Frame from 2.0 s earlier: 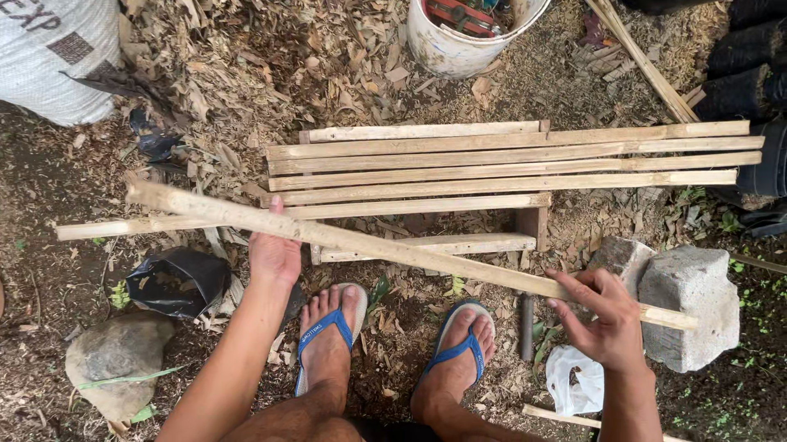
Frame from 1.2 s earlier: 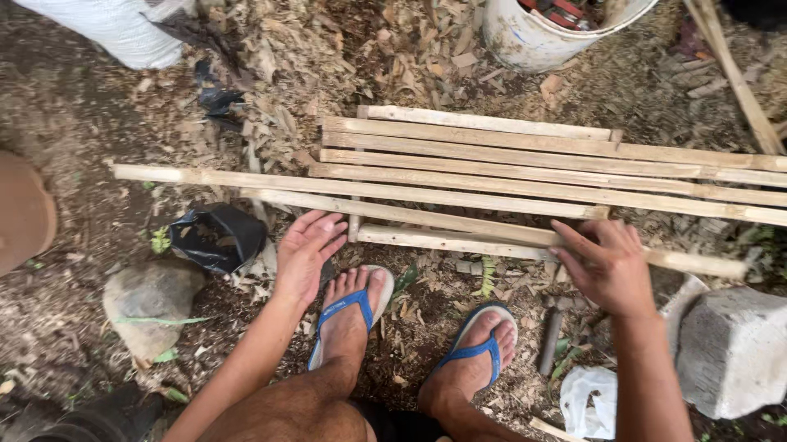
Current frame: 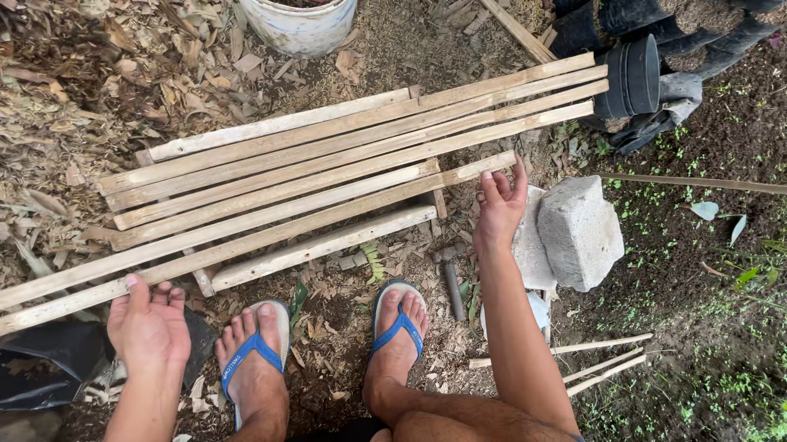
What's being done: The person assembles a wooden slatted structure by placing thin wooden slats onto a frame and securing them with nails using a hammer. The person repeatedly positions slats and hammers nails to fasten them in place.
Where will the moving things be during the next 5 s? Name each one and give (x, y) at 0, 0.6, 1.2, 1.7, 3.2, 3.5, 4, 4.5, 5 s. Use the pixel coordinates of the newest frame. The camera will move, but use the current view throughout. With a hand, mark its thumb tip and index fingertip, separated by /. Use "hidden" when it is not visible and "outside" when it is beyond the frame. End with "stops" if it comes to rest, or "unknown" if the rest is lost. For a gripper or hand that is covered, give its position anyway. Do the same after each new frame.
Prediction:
bamboo slat: (258, 242) (327, 210) (274, 230) (259, 237) (237, 262) (234, 257) (184, 211) outside (439, 164)
left hand: (131, 278)/(138, 280) (169, 264)/(175, 266) (170, 269)/(173, 269) (150, 273)/(156, 274) (108, 301)/(121, 271) (97, 296)/(108, 267) outside unknown
right hand: (485, 175)/(519, 156) (473, 170)/(478, 170) (466, 179)/(470, 176) (459, 183)/(462, 180) (488, 194)/(513, 155) (492, 189)/(517, 153) (477, 186)/(481, 158) (394, 200)/(385, 179) (511, 193)/(509, 151)

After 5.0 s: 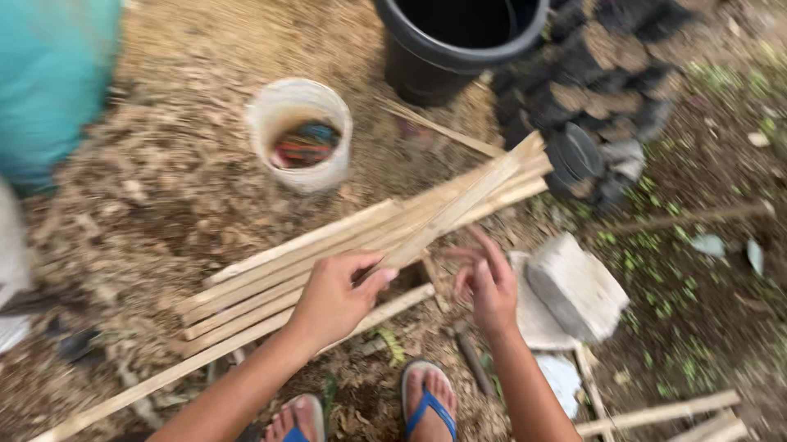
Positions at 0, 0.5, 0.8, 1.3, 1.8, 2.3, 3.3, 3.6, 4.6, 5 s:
bamboo slat: (412, 248) (307, 358) (314, 328) (333, 313) (313, 323) (304, 327) (307, 328) (298, 334) (316, 323) (314, 322)
left hand: (390, 276)/(386, 271) (393, 317)/(388, 291) (337, 361)/(339, 361) (168, 425)/outside (242, 363)/(241, 366) (224, 360)/(227, 362) (219, 364)/(223, 363) (218, 365)/(220, 367) (228, 363)/(230, 368) (228, 363)/(231, 364)
right hand: (481, 260)/(473, 230) (458, 270)/(459, 272) (453, 261)/(455, 267) (441, 265)/(440, 261) (446, 257)/(446, 260) stops

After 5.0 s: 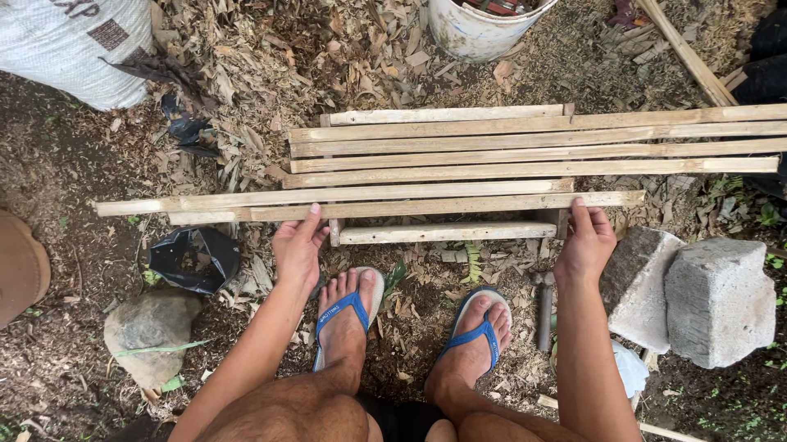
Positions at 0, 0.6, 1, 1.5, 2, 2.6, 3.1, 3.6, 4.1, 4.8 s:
bamboo slat: (408, 207) (412, 206) (400, 209) (429, 204) (421, 205) (407, 206) (399, 208) (382, 211) (397, 210) (416, 207)

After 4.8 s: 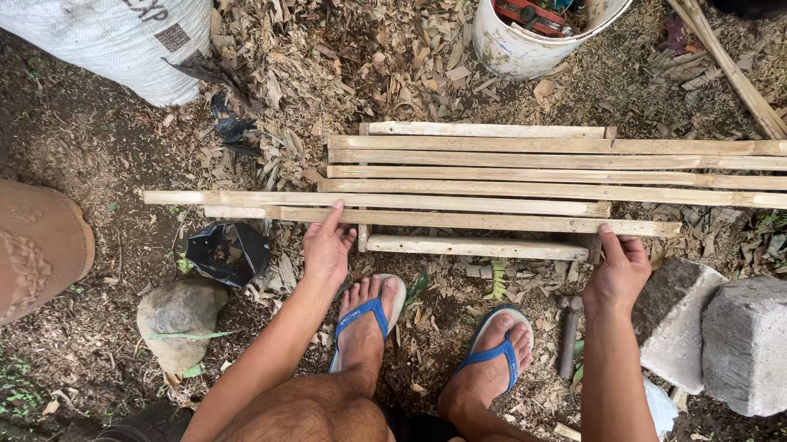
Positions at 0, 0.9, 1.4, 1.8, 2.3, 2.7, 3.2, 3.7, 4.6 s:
bamboo slat: (443, 220) (430, 220) (422, 268) (416, 294) (428, 288) stops
wooden frame: (482, 190) (482, 190) (482, 190) (482, 190) (485, 193) (536, 207) (483, 218) (503, 208) (484, 188)
left hand: (337, 205)/(336, 214) (337, 207)/(338, 216) (337, 261)/(352, 263) (368, 309)/(371, 320) (377, 231)/(358, 216) (415, 243)/(402, 229) (369, 259)/(356, 249) (392, 235)/(379, 220) (365, 231)/(354, 221)
right hand: (607, 228)/(613, 232) (607, 228)/(614, 231) (628, 273)/(630, 271) (584, 294)/(572, 306) (589, 242)/(600, 229) (646, 253)/(657, 242) (603, 268)/(617, 254) (615, 267)/(636, 255) (599, 230)/(606, 221)

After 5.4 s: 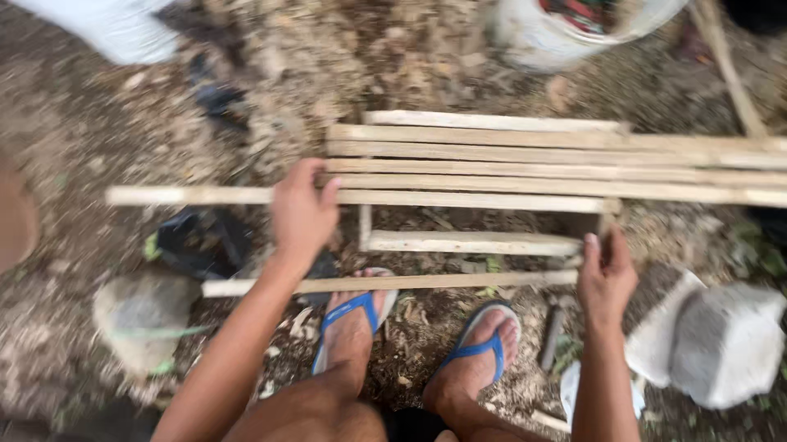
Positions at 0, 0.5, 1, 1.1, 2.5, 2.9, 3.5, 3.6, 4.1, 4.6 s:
bamboo slat: (566, 140) (558, 139) (560, 139) (561, 140) (564, 158) (564, 178) (589, 171) (596, 175) (575, 168) (582, 161)
wooden frame: (486, 184) (498, 196) stops
left hand: (337, 185)/(322, 169) (330, 135)/(323, 131) (333, 130)/(330, 129) (332, 130)/(331, 129) (375, 176)/(373, 153) (378, 182)/(373, 159) (375, 147)/(374, 131) (380, 163)/(381, 146) (372, 179)/(367, 172) (373, 165)/(369, 165)
right hand: (595, 237)/(612, 223) (570, 331)/(582, 315) (557, 322)/(570, 300) (555, 323)/(568, 302) (587, 382)/(593, 385) unknown

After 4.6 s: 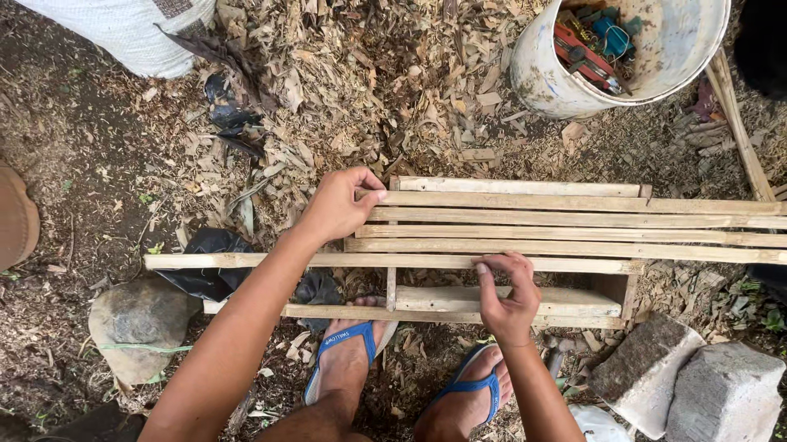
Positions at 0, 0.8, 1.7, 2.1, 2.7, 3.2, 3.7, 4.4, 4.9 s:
bamboo slat: (590, 204) (580, 206) (603, 211) (605, 209) (595, 208) (578, 209) (573, 207) (570, 208) (593, 208)
hammer: (555, 363) (555, 363) (555, 363) (553, 368) (501, 290) (446, 219) (404, 215) (425, 212) (440, 214)
left hand: (384, 196)/(379, 194) (386, 201)/(386, 192) (385, 199)/(384, 196) (389, 197)/(389, 192) (394, 198)/(395, 193) (392, 200)/(393, 193) (393, 198)/(391, 196) (397, 199)/(398, 193) (397, 200)/(396, 188)
right hand: (482, 265)/(483, 261) (407, 196)/(401, 191) (549, 388)/(566, 385) (534, 372)/(561, 372) (504, 311)/(506, 288) (451, 233)/(462, 212) (428, 237)/(426, 202) (437, 224)/(437, 190) (451, 226)/(460, 193)

